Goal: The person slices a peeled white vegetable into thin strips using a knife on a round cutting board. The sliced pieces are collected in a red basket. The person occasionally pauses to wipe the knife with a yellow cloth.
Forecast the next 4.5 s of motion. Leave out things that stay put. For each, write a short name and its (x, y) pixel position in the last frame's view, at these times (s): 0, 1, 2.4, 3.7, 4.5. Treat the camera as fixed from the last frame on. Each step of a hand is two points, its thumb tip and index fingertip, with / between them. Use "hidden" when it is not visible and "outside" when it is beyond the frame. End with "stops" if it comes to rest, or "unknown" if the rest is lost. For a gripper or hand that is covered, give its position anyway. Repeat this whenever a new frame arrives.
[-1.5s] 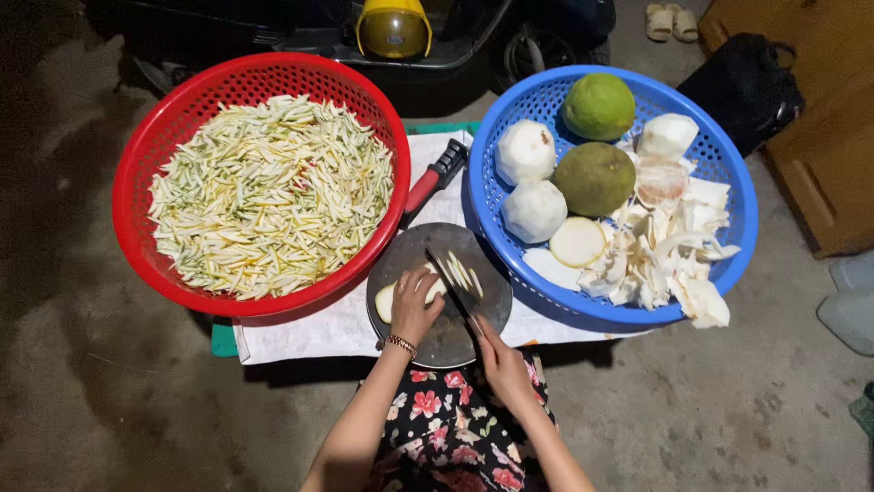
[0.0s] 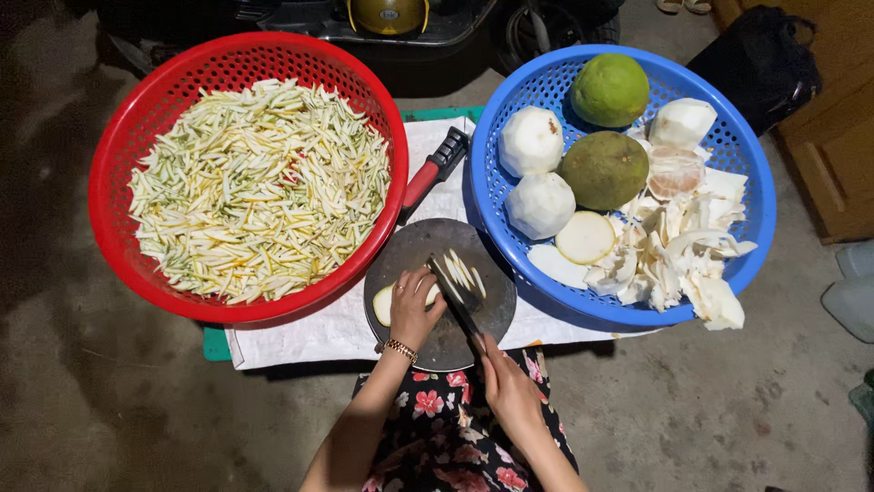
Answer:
dark-bladed kitchen knife: (462, 312) (452, 291) (464, 316) stops
right hand: (483, 355)/(486, 326) (474, 335)/(475, 311) (491, 362)/(493, 337) stops

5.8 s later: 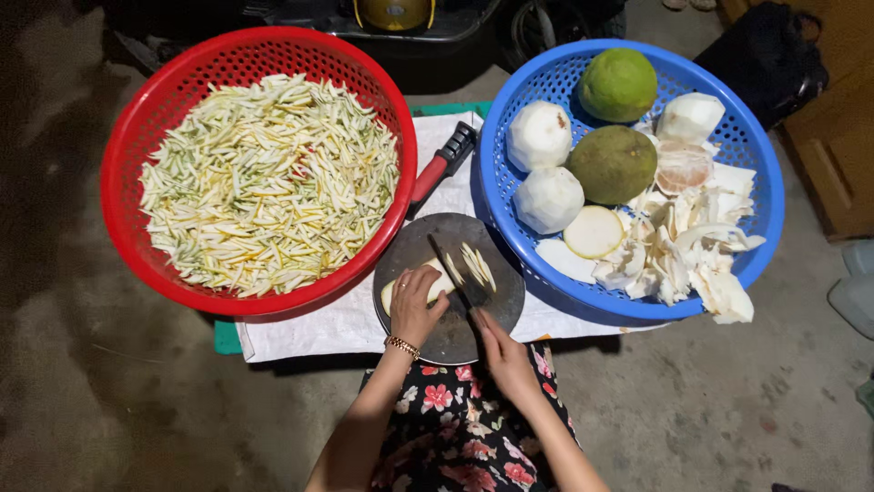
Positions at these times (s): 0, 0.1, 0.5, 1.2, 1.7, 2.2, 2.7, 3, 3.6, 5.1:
dark-bladed kitchen knife: (463, 291) (466, 300) (465, 319) (487, 306) (467, 319) (462, 293) (467, 319) (453, 294) (465, 319) (464, 320)
right hand: (485, 330)/(482, 309) (490, 337)/(487, 318) (490, 367)/(492, 339) (508, 354)/(506, 334) (495, 368)/(496, 342) (481, 334)/(482, 313) (494, 365)/(496, 341) (476, 335)/(477, 314) (492, 362)/(494, 337) (493, 365)/(493, 343)

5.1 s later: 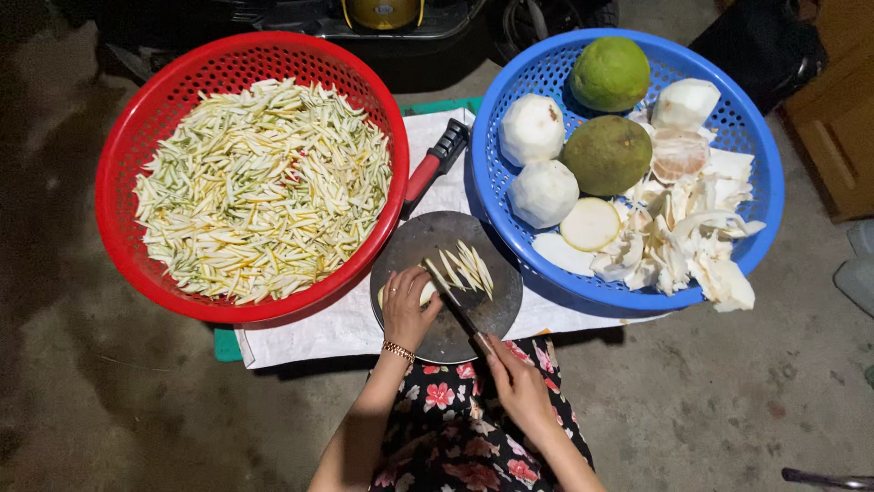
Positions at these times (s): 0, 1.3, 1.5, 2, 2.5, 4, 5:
dark-bladed kitchen knife: (463, 316) (462, 318) (459, 313) (463, 298) (448, 298) (462, 311) (467, 319)
right hand: (493, 360)/(493, 338) (491, 363)/(493, 338) (485, 356)/(487, 331) (489, 342)/(487, 321) (474, 342)/(476, 319) (491, 356)/(492, 335) (496, 364)/(498, 342)

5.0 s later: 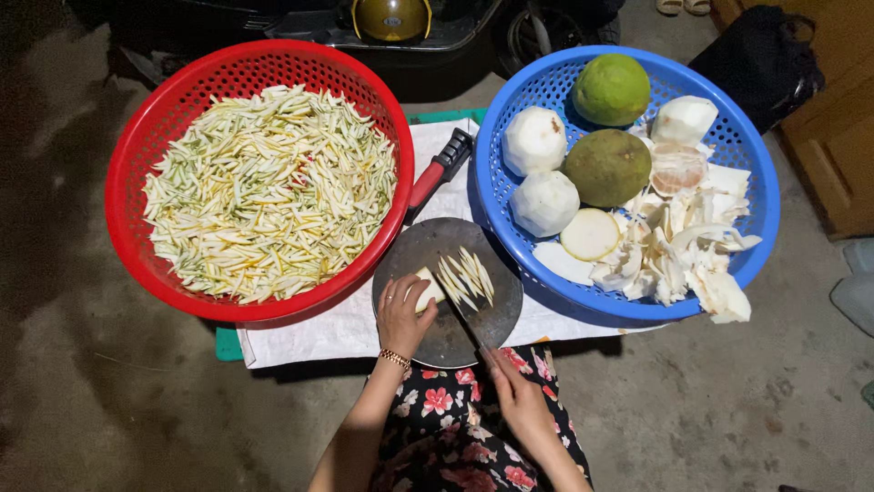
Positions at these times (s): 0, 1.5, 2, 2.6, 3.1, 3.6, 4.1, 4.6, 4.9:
dark-bladed kitchen knife: (467, 325) (456, 321) (452, 305) (457, 324) (457, 307) (450, 310) (442, 295) (480, 303) (468, 314)
right hand: (495, 371)/(497, 349) (481, 364)/(484, 339) (477, 346)/(477, 324) (486, 370)/(487, 344) (485, 343)/(481, 324) (478, 356)/(480, 331) (466, 335)/(468, 311) (502, 346)/(501, 329) (493, 357)/(494, 336)

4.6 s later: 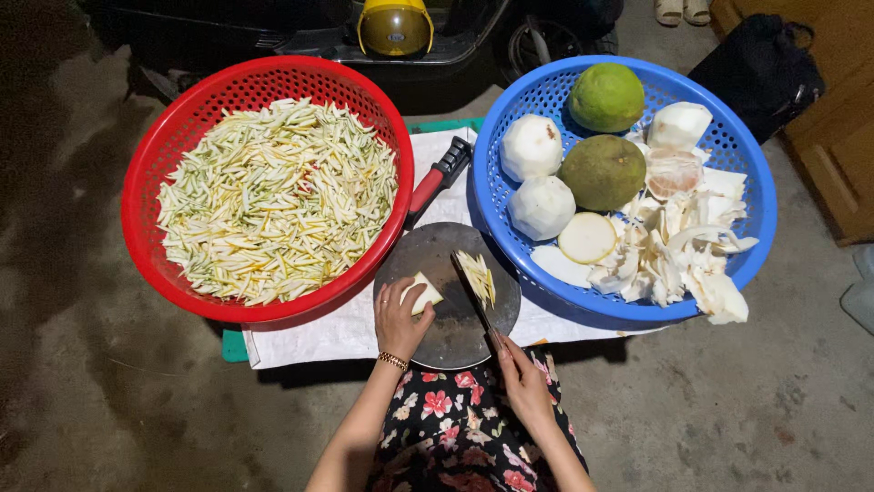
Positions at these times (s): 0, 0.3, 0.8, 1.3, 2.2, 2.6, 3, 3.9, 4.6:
dark-bladed kitchen knife: (479, 309) (468, 319) (469, 331) (465, 326) (475, 319) (466, 324) (462, 302) stops
white slab of pomelo peel: (417, 294) (430, 296) (425, 302) (427, 302) stops
right hand: (501, 351)/(500, 335) (493, 362)/(493, 341) (500, 383)/(499, 355) (499, 373)/(497, 346) (505, 365)/(502, 342) (494, 371)/(492, 342) (488, 344)/(485, 322) stops

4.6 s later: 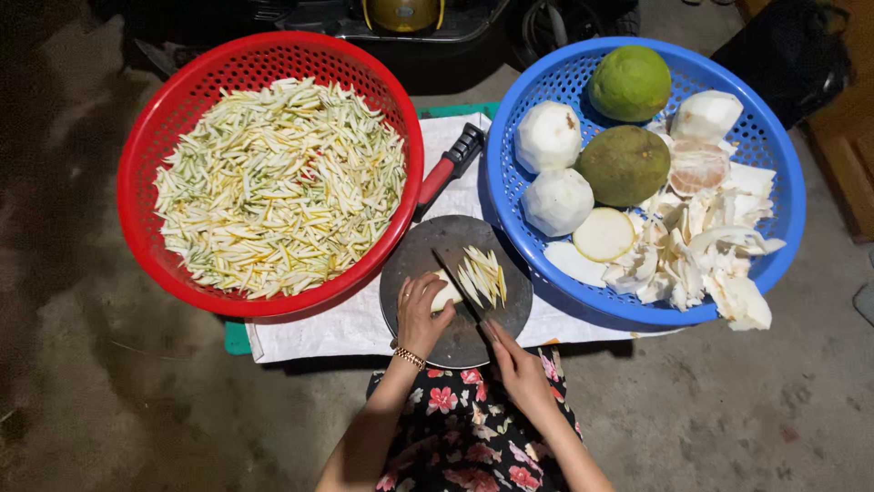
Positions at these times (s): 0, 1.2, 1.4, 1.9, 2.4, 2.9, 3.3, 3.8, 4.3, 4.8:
dark-bladed kitchen knife: (468, 301) (476, 317) (476, 326) (469, 301) (474, 323) (470, 315) (476, 320) (479, 330) (473, 322) (472, 327)
right hand: (495, 345)/(493, 322) (509, 363)/(506, 339) (508, 380)/(507, 350) (495, 342)/(492, 321) (504, 369)/(504, 340) (503, 356)/(500, 334) (508, 367)/(507, 344) (512, 378)/(512, 351) (506, 370)/(507, 344) (503, 376)/(504, 347)

